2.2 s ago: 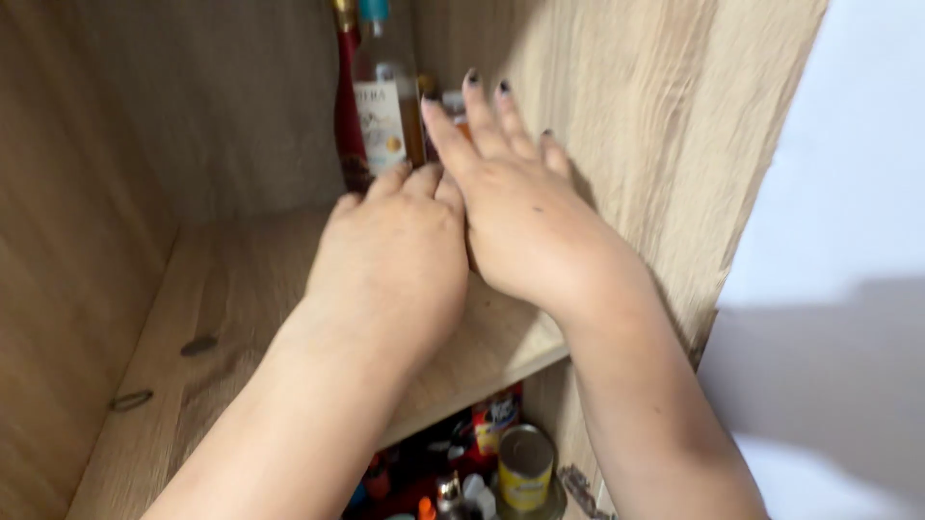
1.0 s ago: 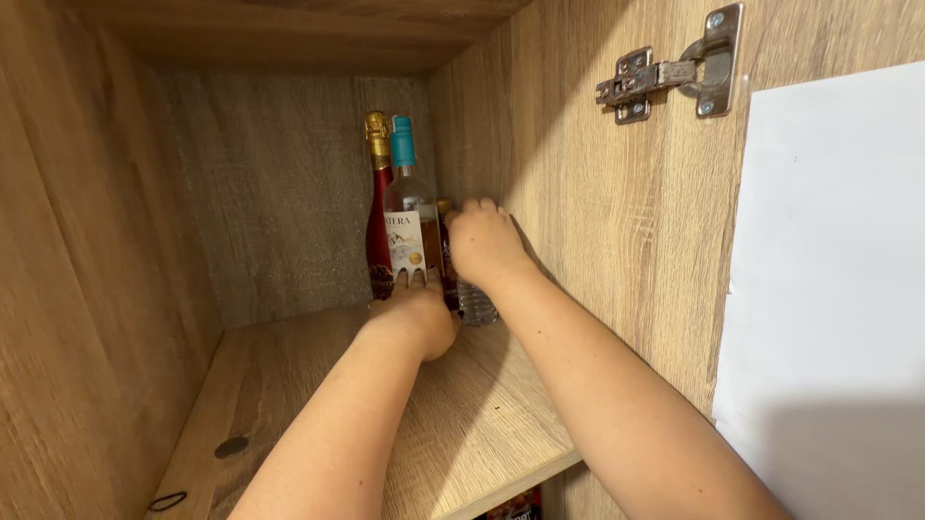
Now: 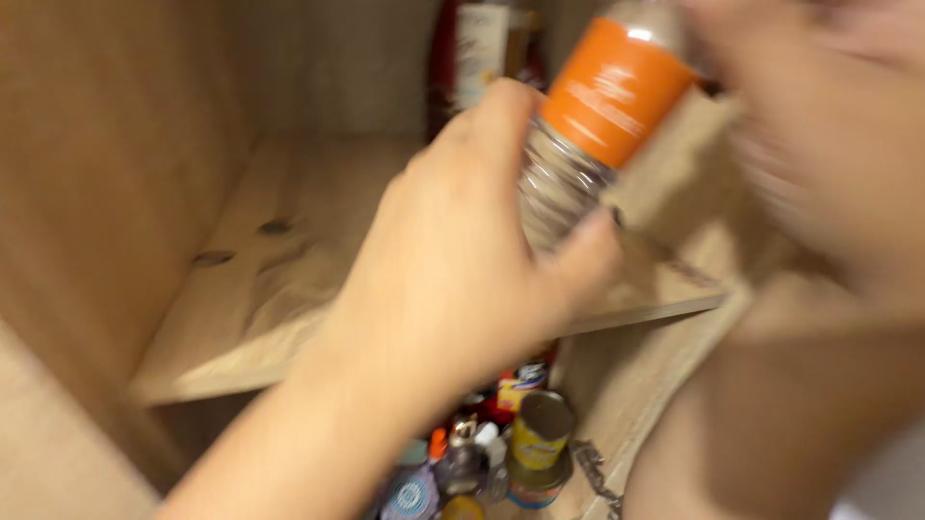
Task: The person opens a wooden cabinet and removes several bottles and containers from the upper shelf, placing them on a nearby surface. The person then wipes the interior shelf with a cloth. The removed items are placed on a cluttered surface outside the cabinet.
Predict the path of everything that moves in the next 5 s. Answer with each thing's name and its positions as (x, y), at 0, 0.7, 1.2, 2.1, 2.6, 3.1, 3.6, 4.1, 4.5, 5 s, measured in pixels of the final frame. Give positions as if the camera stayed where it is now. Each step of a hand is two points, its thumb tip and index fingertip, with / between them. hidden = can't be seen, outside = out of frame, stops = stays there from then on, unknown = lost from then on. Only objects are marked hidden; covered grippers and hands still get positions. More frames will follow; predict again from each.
small clear water bottle with orange label: (596, 127) hidden outside outside hidden hidden hidden hidden hidden hidden
left hand: (586, 231)/(522, 144) outside outside outside outside outside outside outside outside (412, 267)/(403, 192)
right hand: (698, 7)/(668, 28) outside outside outside outside outside outside outside outside (426, 268)/(423, 196)

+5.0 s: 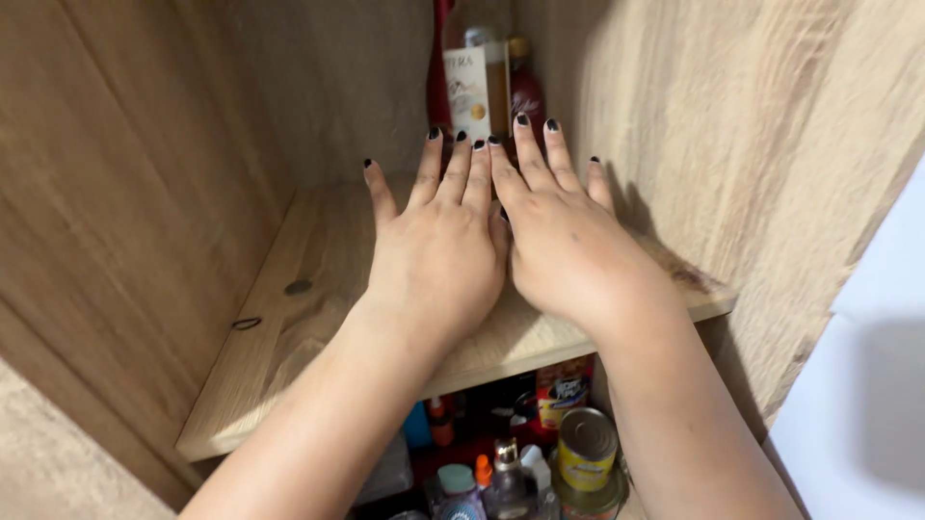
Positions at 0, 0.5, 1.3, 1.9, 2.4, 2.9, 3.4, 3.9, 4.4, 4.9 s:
clear wine bottle with teal cap: (476, 75) (476, 75) (483, 62) (489, 69) (498, 64) (486, 80) (397, 339) outside outside outside
left hand: (496, 211)/(478, 140) (517, 103)/(432, 72) (513, 137)/(460, 117) (521, 153)/(460, 115) (527, 165)/(464, 122) (533, 181)/(433, 136) outside/(396, 381) outside outside outside
right hand: (508, 212)/(496, 144) (487, 86)/outside (489, 106)/(533, 18) (484, 103)/(524, 83) (480, 113)/(526, 104) (458, 100)/(460, 133) (382, 474)/(410, 266) unknown

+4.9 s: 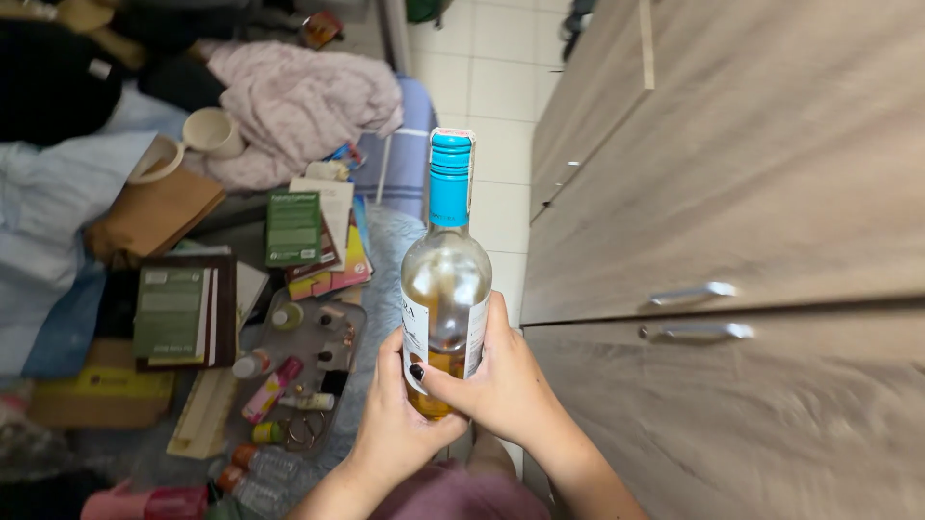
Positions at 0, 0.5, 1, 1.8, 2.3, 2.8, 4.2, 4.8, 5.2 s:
clear wine bottle with teal cap: (444, 303) (291, 197) (136, 227) (162, 257) (133, 221) (133, 221) hidden hidden hidden
left hand: (462, 412)/(412, 326) (369, 266)/(312, 241) (205, 274)/(139, 265) (200, 304)/(148, 285) (193, 300)/(143, 279) (311, 215)/(298, 181) (858, 518)/(905, 422) unknown
right hand: (425, 370)/(461, 295) (308, 252)/(326, 195) (215, 272)/(210, 234) (186, 305)/(168, 277) (201, 284)/(180, 241) (322, 212)/(324, 162) outside unknown

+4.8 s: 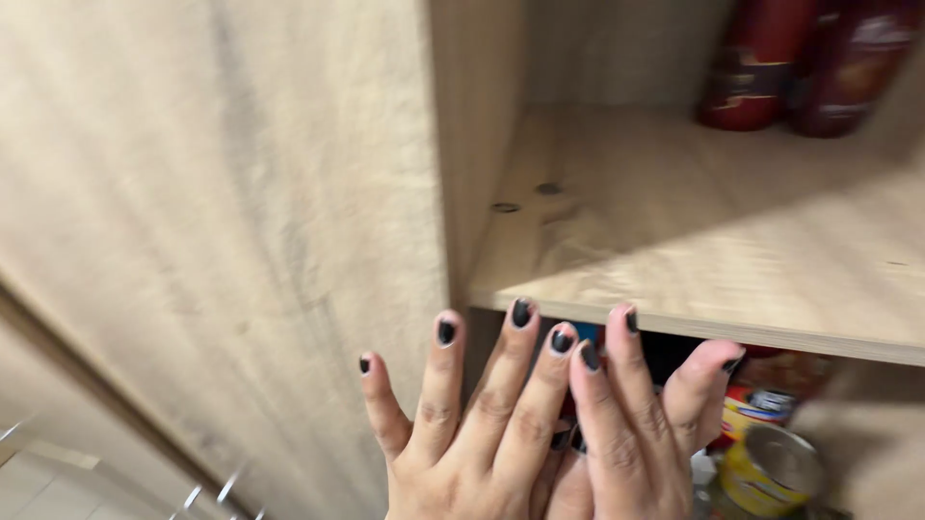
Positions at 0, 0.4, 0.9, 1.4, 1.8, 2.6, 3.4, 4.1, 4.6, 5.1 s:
small red Bohae bottle with gold cap: (856, 69) (856, 69) (856, 69) (856, 69) (856, 69) (845, 82) outside outside outside outside
left hand: (567, 410)/(554, 329) (817, 281)/(841, 180) (846, 170)/(862, 122) (845, 117)/(865, 53) (844, 120)/(839, 75) (840, 112)/(824, 89) outside outside/(583, 484) outside outside
right hand: (577, 424)/(585, 353) (877, 285)/(902, 177) (917, 158)/(924, 82) (896, 60)/outside (873, 69)/outside (834, 41)/(847, 19) outside unknown

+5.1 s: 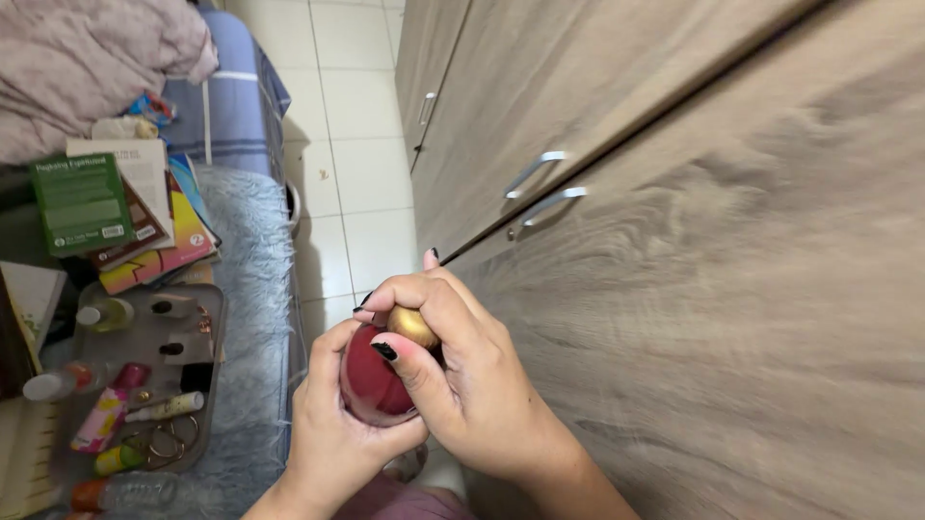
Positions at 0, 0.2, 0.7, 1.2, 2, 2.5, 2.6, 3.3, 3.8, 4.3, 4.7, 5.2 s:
small red Bohae bottle with gold cap: (384, 368) (291, 287) (139, 245) (21, 254) (116, 186) (132, 172) (140, 169) (154, 139) (154, 139) (154, 139) (154, 139) hidden
left hand: (437, 402)/(364, 318) (368, 335)/(303, 273) (237, 295)/(181, 276) (121, 276)/(24, 279) (167, 191)/(135, 216) (177, 187)/(116, 188) (185, 188)/(119, 184) (213, 210)/(194, 177) (290, 222)/(287, 186) (351, 277)/(352, 232) (441, 319)/(447, 267) (713, 433)/(773, 361)
right hand: (395, 343)/(387, 305) (293, 272)/(286, 246) (126, 248)/(121, 215) (88, 290)/(83, 231) (183, 203)/(178, 185) (199, 208)/(191, 188) (205, 209)/(197, 187) (231, 203)/(223, 165) (298, 220)/(296, 179) (364, 279)/(372, 236) (459, 320)/(475, 265) (728, 454)/(812, 392)

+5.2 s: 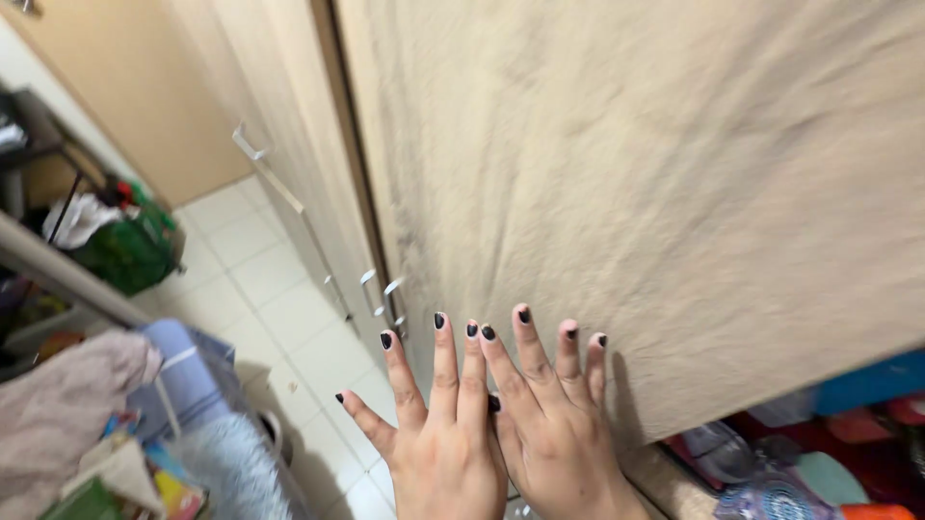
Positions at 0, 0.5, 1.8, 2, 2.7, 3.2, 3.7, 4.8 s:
left hand: (482, 394)/(468, 332) outside outside outside outside outside outside unknown
right hand: (502, 400)/(490, 337) outside outside unknown

